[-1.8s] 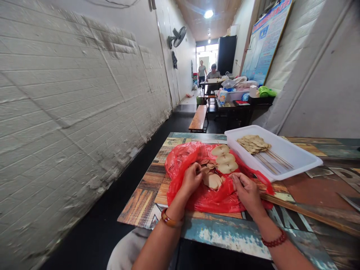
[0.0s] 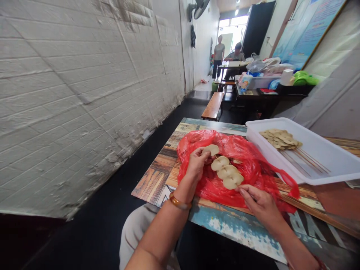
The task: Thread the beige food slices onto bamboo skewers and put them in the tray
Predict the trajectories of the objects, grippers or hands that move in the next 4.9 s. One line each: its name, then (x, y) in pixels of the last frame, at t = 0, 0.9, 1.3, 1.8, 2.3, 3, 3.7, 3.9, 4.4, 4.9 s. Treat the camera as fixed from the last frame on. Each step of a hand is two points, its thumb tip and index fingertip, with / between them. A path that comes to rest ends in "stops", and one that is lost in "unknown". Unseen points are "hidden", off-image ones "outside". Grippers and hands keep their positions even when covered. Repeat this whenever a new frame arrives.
left hand: (212, 152)/(211, 151) (213, 154)/(212, 153) (214, 154)/(212, 151) (214, 156)/(212, 153) (212, 153)/(212, 155) (211, 153)/(211, 156) (214, 155)/(212, 159) (215, 155)/(213, 159) (213, 154)/(213, 154) (213, 153)/(212, 154)

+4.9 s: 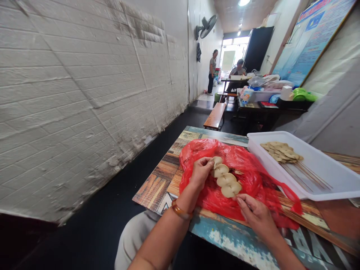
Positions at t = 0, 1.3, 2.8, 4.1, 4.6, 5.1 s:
bamboo skewer loaded with beige slices: (227, 180) (225, 178) (227, 160) (218, 158) (212, 163) (213, 163)
left hand: (216, 162)/(215, 162) (216, 161)/(216, 162) (221, 163)/(225, 164) (221, 166)/(221, 163) (210, 158)/(213, 158) (211, 159)/(213, 159)
right hand: (238, 200)/(234, 201) (238, 196)/(235, 200) (234, 178)/(229, 183) (223, 182)/(220, 188) (220, 186)/(218, 192) (220, 186)/(219, 192)

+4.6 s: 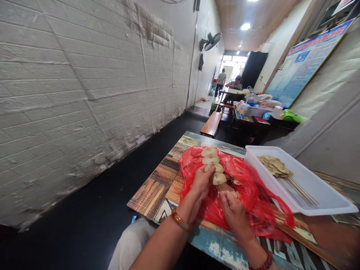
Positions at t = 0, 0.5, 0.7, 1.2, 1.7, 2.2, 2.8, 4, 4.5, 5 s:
bamboo skewer loaded with beige slices: (216, 171) (215, 171) (211, 174) (211, 174) (206, 178) (209, 179) (214, 175) (325, 159) (311, 164) (299, 158)
left hand: (216, 166)/(217, 166) (216, 167)/(216, 167) (209, 162)/(210, 164) (212, 165)/(212, 167) (203, 159)/(203, 159) unknown
right hand: (222, 195)/(219, 201) (222, 195)/(220, 202) (221, 198)/(220, 207) (221, 199)/(219, 207) (219, 201)/(218, 210) (221, 202)/(218, 210) (220, 198)/(217, 205) (314, 173)/(312, 180) (289, 176)/(286, 181) (296, 170)/(294, 174)

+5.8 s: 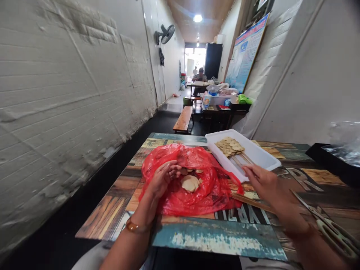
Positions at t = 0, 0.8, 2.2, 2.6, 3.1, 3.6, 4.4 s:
thin bamboo skewer: hidden hidden (241, 222) (227, 213) (191, 203) (196, 230) (212, 201)
left hand: (171, 165)/(177, 163) (196, 214)/(197, 205) (228, 218)/(227, 227) (193, 202)/(190, 211) (150, 213)/(147, 224) (177, 215)/(171, 227) (188, 186)/(191, 183)

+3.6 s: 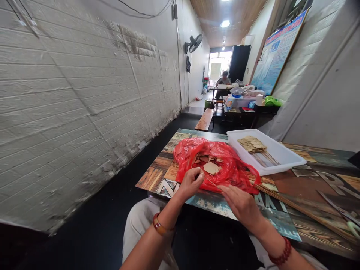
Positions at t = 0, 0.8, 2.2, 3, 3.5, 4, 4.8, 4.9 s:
thin bamboo skewer: (217, 186) (229, 177) (227, 177) (221, 170) (216, 170) stops
beige food slice: hidden hidden (212, 164) (205, 156) stops
left hand: (204, 174)/(200, 181) (210, 166)/(212, 165) (208, 168)/(210, 167) (206, 156)/(206, 153) (203, 153)/(201, 154) (204, 155)/(201, 150) stops
right hand: (224, 193)/(217, 187) (221, 160)/(220, 164) (219, 162)/(217, 167) (217, 165)/(214, 164) (215, 170)/(209, 165) stops

